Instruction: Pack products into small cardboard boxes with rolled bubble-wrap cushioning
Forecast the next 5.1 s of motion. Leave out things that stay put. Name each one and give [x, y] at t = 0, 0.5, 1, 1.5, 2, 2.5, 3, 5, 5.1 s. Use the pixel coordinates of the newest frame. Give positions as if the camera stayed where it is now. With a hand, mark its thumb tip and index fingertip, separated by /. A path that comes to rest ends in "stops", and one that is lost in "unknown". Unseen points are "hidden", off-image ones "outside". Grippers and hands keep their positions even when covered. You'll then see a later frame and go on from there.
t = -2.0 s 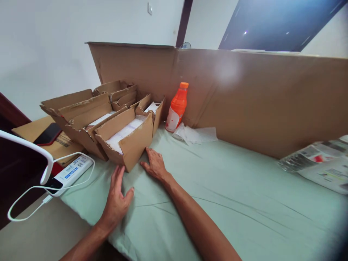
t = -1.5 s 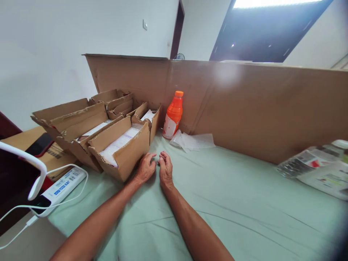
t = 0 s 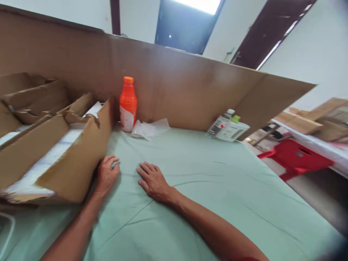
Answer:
bubble-wrap piece: [63, 145] [63, 145] [63, 145] [63, 145] [63, 145] [63, 145] hidden [151, 127] [151, 127]
left hand: [117, 165]/[120, 161] [123, 167]/[126, 163] outside outside [135, 219]/[142, 204] [119, 172]/[125, 166] [120, 172]/[126, 169] [116, 170]/[122, 164] [117, 170]/[122, 164]
right hand: [139, 182]/[136, 171] [173, 213]/[166, 197] [174, 213]/[167, 198] [174, 213]/[167, 199] [175, 208]/[169, 195] [82, 137]/[83, 137] unknown

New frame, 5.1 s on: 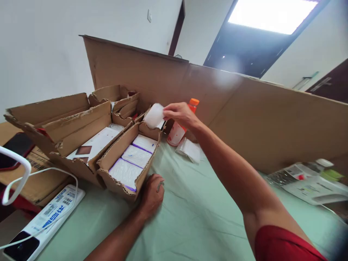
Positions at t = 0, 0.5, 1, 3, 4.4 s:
bubble-wrap piece: [154, 116] [210, 155] [194, 151] [213, 158] hidden
right hand: [164, 115]/[161, 116] [209, 150]/[206, 148] [188, 138]/[185, 139] [221, 166]/[222, 160] [133, 112]/[132, 111]

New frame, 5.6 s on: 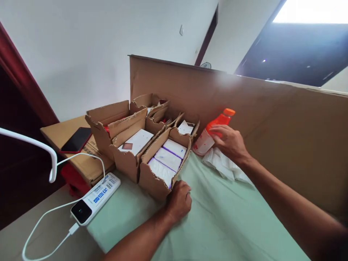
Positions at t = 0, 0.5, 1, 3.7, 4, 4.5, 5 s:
bubble-wrap piece: hidden hidden hidden [136, 109] [229, 145] [225, 158] [225, 158]
right hand: [214, 134]/[208, 132] [150, 111]/[147, 106] [162, 104]/[158, 101] [141, 104]/[140, 97] [252, 144]/[255, 135] [242, 166]/[241, 161] [237, 168]/[239, 160]

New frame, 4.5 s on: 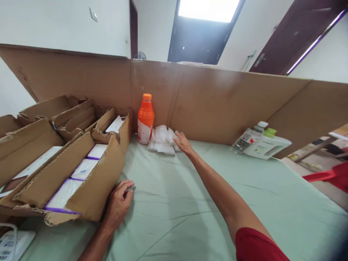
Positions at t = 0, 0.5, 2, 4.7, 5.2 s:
left hand: [131, 190]/[136, 185] [131, 189]/[136, 185] outside/[97, 236] [166, 223]/[172, 210] [119, 135]/[119, 122]
right hand: [174, 137]/[175, 134] [171, 141]/[172, 134] [221, 206]/[212, 195] unknown

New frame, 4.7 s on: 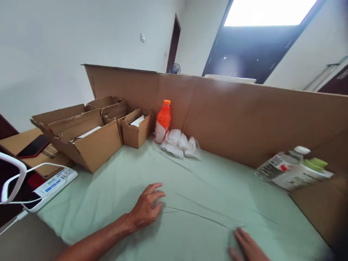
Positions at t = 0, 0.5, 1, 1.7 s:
cardboard box with white printed cartons: [137, 128] [138, 124] [130, 171] [132, 188]
left hand: [158, 201]/[166, 194] [140, 127]/[142, 118] [97, 179]/[99, 164] [113, 204]/[106, 184]

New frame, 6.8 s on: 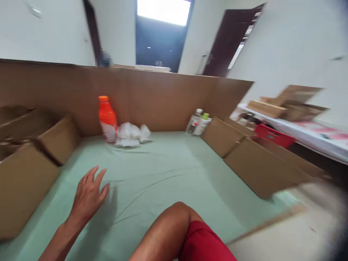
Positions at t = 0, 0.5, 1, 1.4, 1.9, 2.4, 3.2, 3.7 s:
bubble-wrap pouch: [145, 133] [145, 133] [144, 132] [157, 146] [169, 206] [157, 209] [141, 219] [142, 189]
left hand: [104, 183]/[104, 171] [123, 190]/[125, 181] [133, 184]/[135, 177] [130, 174]/[125, 165] [154, 198]/[149, 186] [147, 211]/[139, 194] [135, 224]/[136, 223] [135, 230]/[143, 212]

